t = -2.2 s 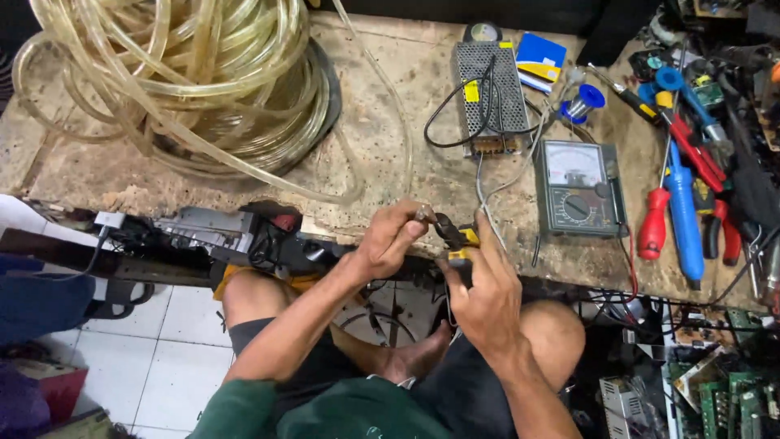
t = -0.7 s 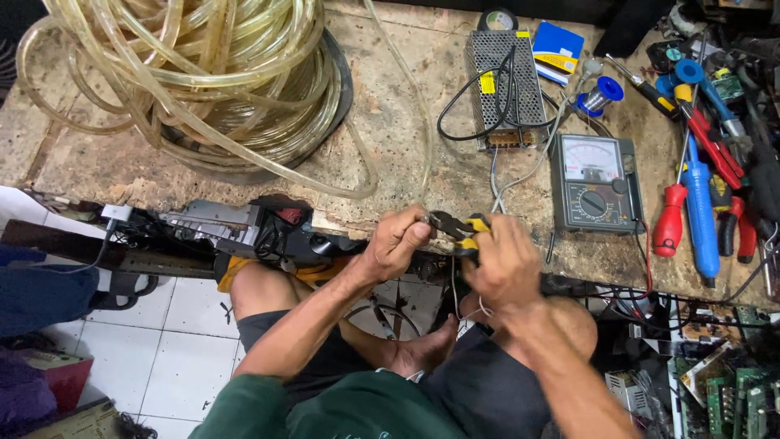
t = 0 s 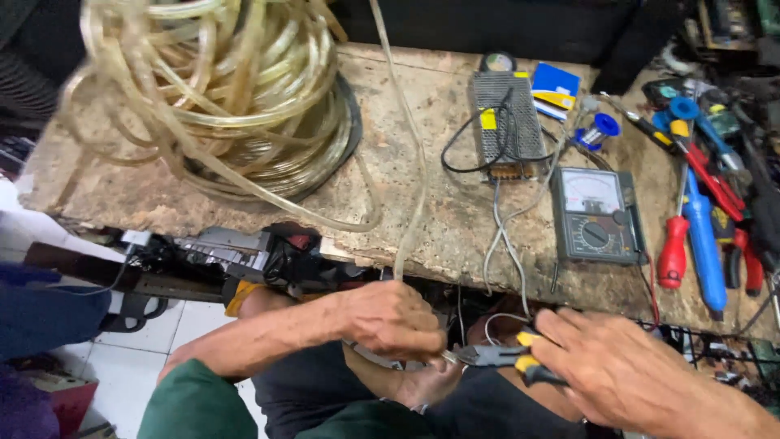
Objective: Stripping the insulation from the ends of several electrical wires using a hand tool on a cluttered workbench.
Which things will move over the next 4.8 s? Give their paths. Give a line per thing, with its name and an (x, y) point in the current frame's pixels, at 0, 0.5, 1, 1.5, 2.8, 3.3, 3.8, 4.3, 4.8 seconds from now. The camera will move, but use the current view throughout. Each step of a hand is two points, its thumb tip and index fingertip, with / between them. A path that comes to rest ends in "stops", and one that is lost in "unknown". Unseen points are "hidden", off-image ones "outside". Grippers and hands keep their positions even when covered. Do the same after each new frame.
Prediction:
yellow and black cutting pliers: (518, 359) (708, 263) (506, 276) (469, 270) (499, 210) stops
clear yellowish rope light cable: (436, 351) (420, 227) (424, 226) (417, 214) (416, 202) (418, 197) (428, 193) (430, 193) (429, 199)
left hand: (436, 364)/(425, 351) (408, 289)/(410, 285) (423, 231)/(447, 205) (415, 220)/(436, 206) (438, 205)/(452, 181) (433, 217)/(444, 181) (418, 205)/(429, 204) stops
right hand: (566, 378)/(547, 361) (612, 406)/(598, 358) (479, 283)/(491, 279) (456, 275)/(450, 287) (419, 210)/(415, 188) (420, 201)/(423, 190) (428, 194)/(440, 189) (435, 194)/(439, 191) (442, 195)/(442, 196)

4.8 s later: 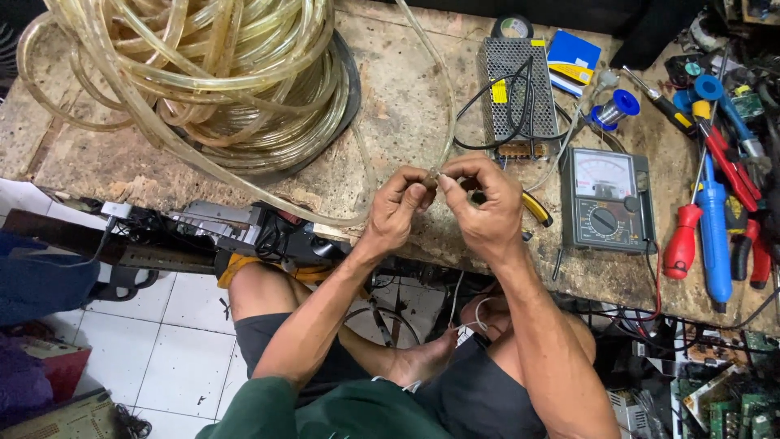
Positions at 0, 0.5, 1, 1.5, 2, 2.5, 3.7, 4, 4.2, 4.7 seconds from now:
clear yellowish rope light cable: (431, 178) (433, 178) (435, 178) (440, 195) (442, 202) (442, 201) (448, 209) (450, 215) (445, 216) (446, 210)
left hand: (418, 184)/(433, 186) (418, 182)/(435, 188) (420, 184)/(434, 190) (434, 200)/(438, 195) (440, 209)/(441, 198) (442, 209)/(445, 200) (444, 213)/(459, 206) (438, 218)/(449, 207) stops
right hand: (446, 174)/(446, 175) (448, 169)/(445, 168) (450, 172)/(446, 170) (454, 197)/(457, 183) (447, 206)/(459, 190) (444, 205)/(447, 192) (454, 213)/(465, 190) (453, 223)/(463, 200) (451, 223)/(459, 207) (440, 215)/(463, 210)

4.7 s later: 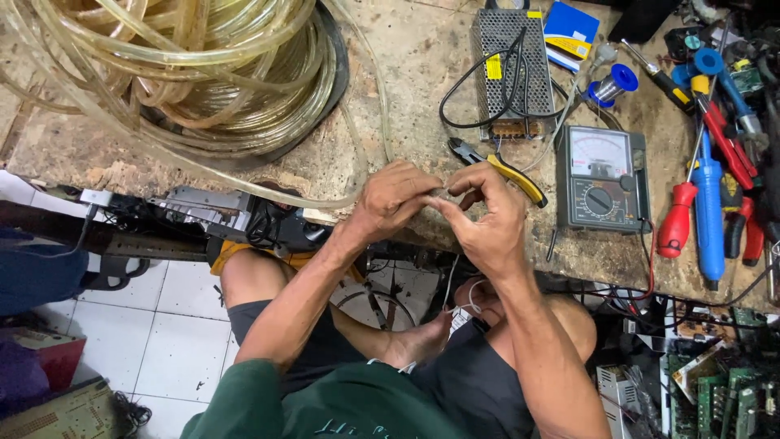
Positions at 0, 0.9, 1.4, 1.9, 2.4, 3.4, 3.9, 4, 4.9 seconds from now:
yellow and black cutting pliers: (492, 165) (495, 172) (489, 171) (488, 245) (475, 246) (475, 248) (486, 249) (486, 249) (485, 239)
left hand: (431, 200)/(441, 187) (435, 184)/(449, 174) (432, 186)/(441, 176) (431, 183)/(439, 176) (431, 183)/(438, 177) (434, 183)/(440, 180) (433, 185)/(438, 184) (432, 186)/(437, 184) (431, 195)/(422, 202)
right hand: (433, 197)/(457, 192) (494, 187)/(500, 173) (486, 193)/(498, 192) (467, 266)/(481, 266) (452, 262)/(464, 259) (455, 272)/(473, 267) (462, 266)/(484, 268) (463, 265)/(486, 268) (467, 261)/(491, 254)

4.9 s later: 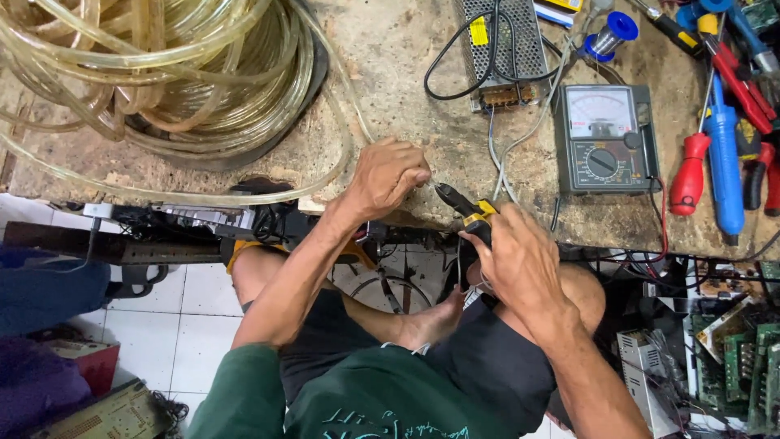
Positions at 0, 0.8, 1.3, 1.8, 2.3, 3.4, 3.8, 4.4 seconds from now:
yellow and black cutting pliers: (475, 213) (480, 208) (475, 196) (466, 203) (474, 213) (470, 208) (458, 202) (460, 191)
clear yellowish rope light cable: (427, 179) (422, 184) (420, 175) (416, 175) (423, 182) (417, 183) (412, 175) (407, 172)
left hand: (422, 174)/(415, 182) (417, 177)/(414, 184) (410, 164)/(422, 177) (407, 164)/(419, 177) (417, 176)/(420, 185) (409, 172)/(426, 184) (401, 165)/(420, 176) (399, 160)/(415, 184)
right hand: (466, 238)/(490, 228) (484, 230)/(500, 217) (476, 219)/(490, 211) (457, 230)/(476, 223) (471, 242)/(489, 240) (472, 228)/(485, 223) (452, 228)/(464, 220) (461, 215)/(474, 203)

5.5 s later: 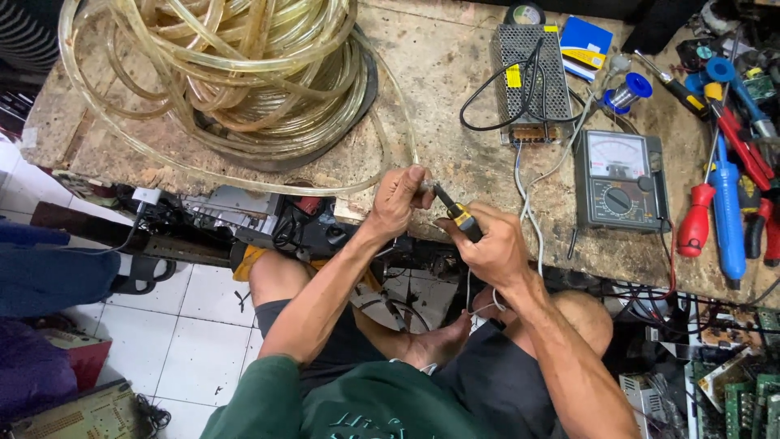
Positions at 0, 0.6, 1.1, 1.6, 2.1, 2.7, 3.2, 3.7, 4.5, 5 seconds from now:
yellow and black cutting pliers: (461, 217) (486, 216) (497, 207) (500, 189) (495, 187) (513, 181) (512, 183) (518, 184) (525, 181) (528, 178)
clear yellowish rope light cable: (425, 185) (424, 182) (437, 187) (443, 177) (446, 170) (451, 166) (453, 166) (458, 171) (463, 167) (470, 166)
left hand: (418, 162)/(431, 199) (422, 189)/(441, 180) (432, 196)/(449, 179) (433, 181)/(453, 182) (438, 169)/(453, 181) (444, 162)/(463, 176) (442, 166)/(462, 173) (451, 171)/(469, 176) (453, 166)/(472, 170) (462, 164)/(479, 168)
right hand: (440, 222)/(457, 233) (460, 225)/(478, 242) (493, 212)/(503, 215) (498, 191)/(502, 191) (501, 196)/(505, 196) (544, 189)/(530, 191) (538, 206)/(524, 193) (545, 193)/(536, 194) (545, 189)/(551, 197) (546, 185)/(558, 189)

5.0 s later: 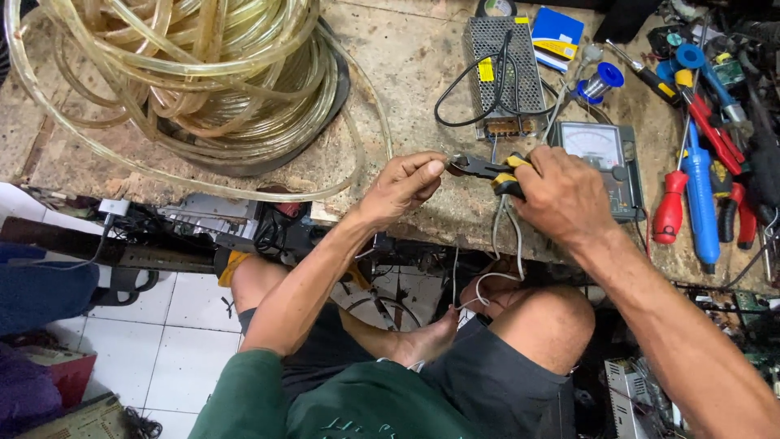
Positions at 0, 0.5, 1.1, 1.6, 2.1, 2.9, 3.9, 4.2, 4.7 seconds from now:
yellow and black cutting pliers: (503, 173) (502, 176) (504, 174) (499, 177) (497, 173) (494, 177) (490, 196) (492, 211) (511, 186)
clear yellowish rope light cable: (444, 163) (444, 160) (447, 158) (446, 161) (442, 160) (442, 161) (438, 167) (444, 178) (441, 180)
left hand: (435, 162)/(453, 165) (437, 163)/(456, 160) (438, 163)/(457, 159) (436, 164)/(455, 161) (433, 164)/(452, 165) (434, 161)/(450, 169) (440, 177)/(451, 164) (436, 188)/(441, 177) (431, 183)/(444, 175)
right hand: (521, 179)/(533, 182) (520, 196)/(520, 189) (522, 191)/(524, 187) (507, 190)/(519, 186) (505, 182)/(517, 179) (495, 185)/(509, 189) (482, 220)/(509, 241) (487, 236)/(509, 253) (517, 176)/(533, 177)

